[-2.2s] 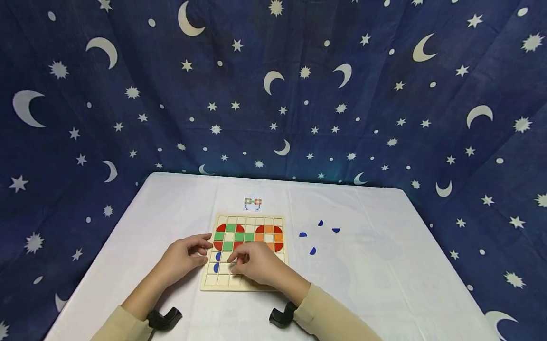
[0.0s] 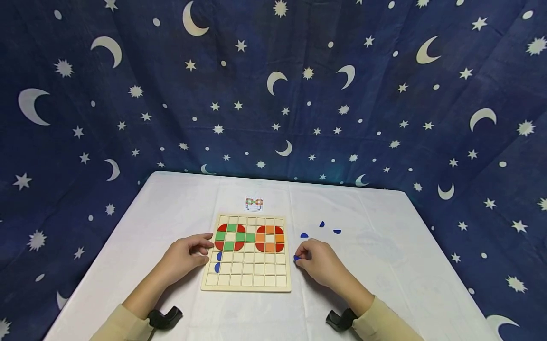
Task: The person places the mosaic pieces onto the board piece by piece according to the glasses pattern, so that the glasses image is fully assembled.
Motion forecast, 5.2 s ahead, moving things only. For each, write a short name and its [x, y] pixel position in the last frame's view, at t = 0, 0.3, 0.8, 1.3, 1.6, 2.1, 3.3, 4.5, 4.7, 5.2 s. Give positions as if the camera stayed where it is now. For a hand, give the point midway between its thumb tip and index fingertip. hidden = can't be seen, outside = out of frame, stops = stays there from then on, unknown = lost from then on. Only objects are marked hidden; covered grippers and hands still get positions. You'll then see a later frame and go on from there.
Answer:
blue semicircle mosaic piece: [297, 259] [275, 261] [243, 272] [226, 273] [223, 276] [223, 278] stops
right hand: [299, 263] [277, 267] [245, 277] [228, 280] [224, 282] [228, 282] [225, 283] [294, 256] [305, 247] [324, 230]

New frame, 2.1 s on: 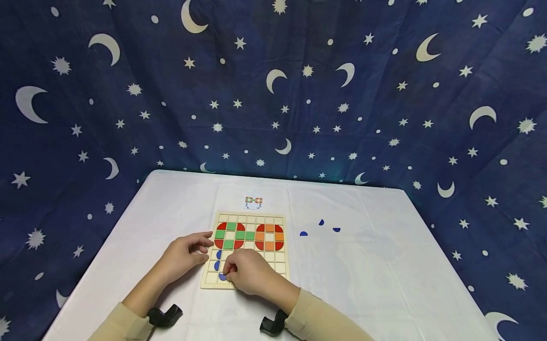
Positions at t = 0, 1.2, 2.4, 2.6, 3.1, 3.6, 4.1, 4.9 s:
blue semicircle mosaic piece: [321, 223] [321, 223] [321, 223] [321, 223] [321, 224] [321, 223] [315, 228] [287, 251]
right hand: [227, 280] [224, 281] [293, 255] [304, 245] [323, 228] [323, 225] [315, 232] [286, 257]

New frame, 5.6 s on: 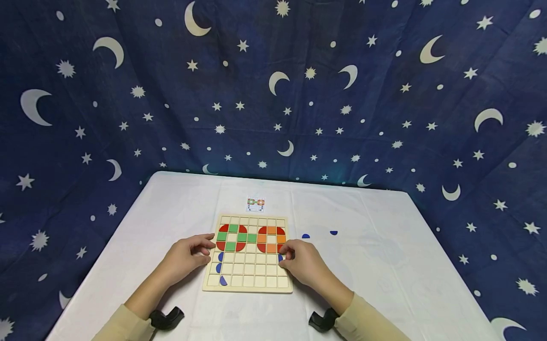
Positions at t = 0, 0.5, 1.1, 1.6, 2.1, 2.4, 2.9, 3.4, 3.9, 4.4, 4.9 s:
blue semicircle mosaic piece: [334, 232] [334, 232] [334, 232] [334, 232] [328, 232] [324, 234] [319, 239] [300, 252] [285, 266] [281, 269] [282, 270]
right hand: [282, 262] [284, 262] [319, 246] [339, 241] [330, 236] [326, 237] [322, 243] [303, 257] [289, 270] [286, 272] [286, 273]

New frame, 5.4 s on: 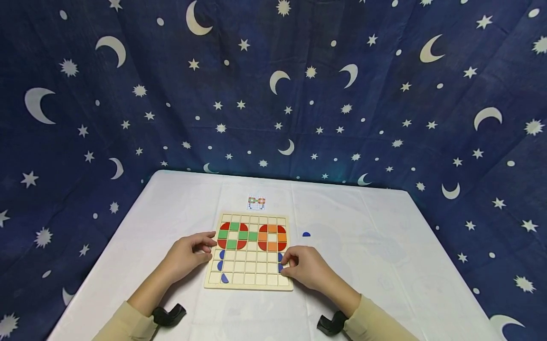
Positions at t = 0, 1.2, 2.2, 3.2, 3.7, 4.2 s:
blue semicircle mosaic piece: [306, 234] [306, 234] [301, 238] [298, 241] [294, 250] [276, 270]
right hand: [284, 273] [311, 237] [302, 238] [301, 245] [295, 254] [277, 276]

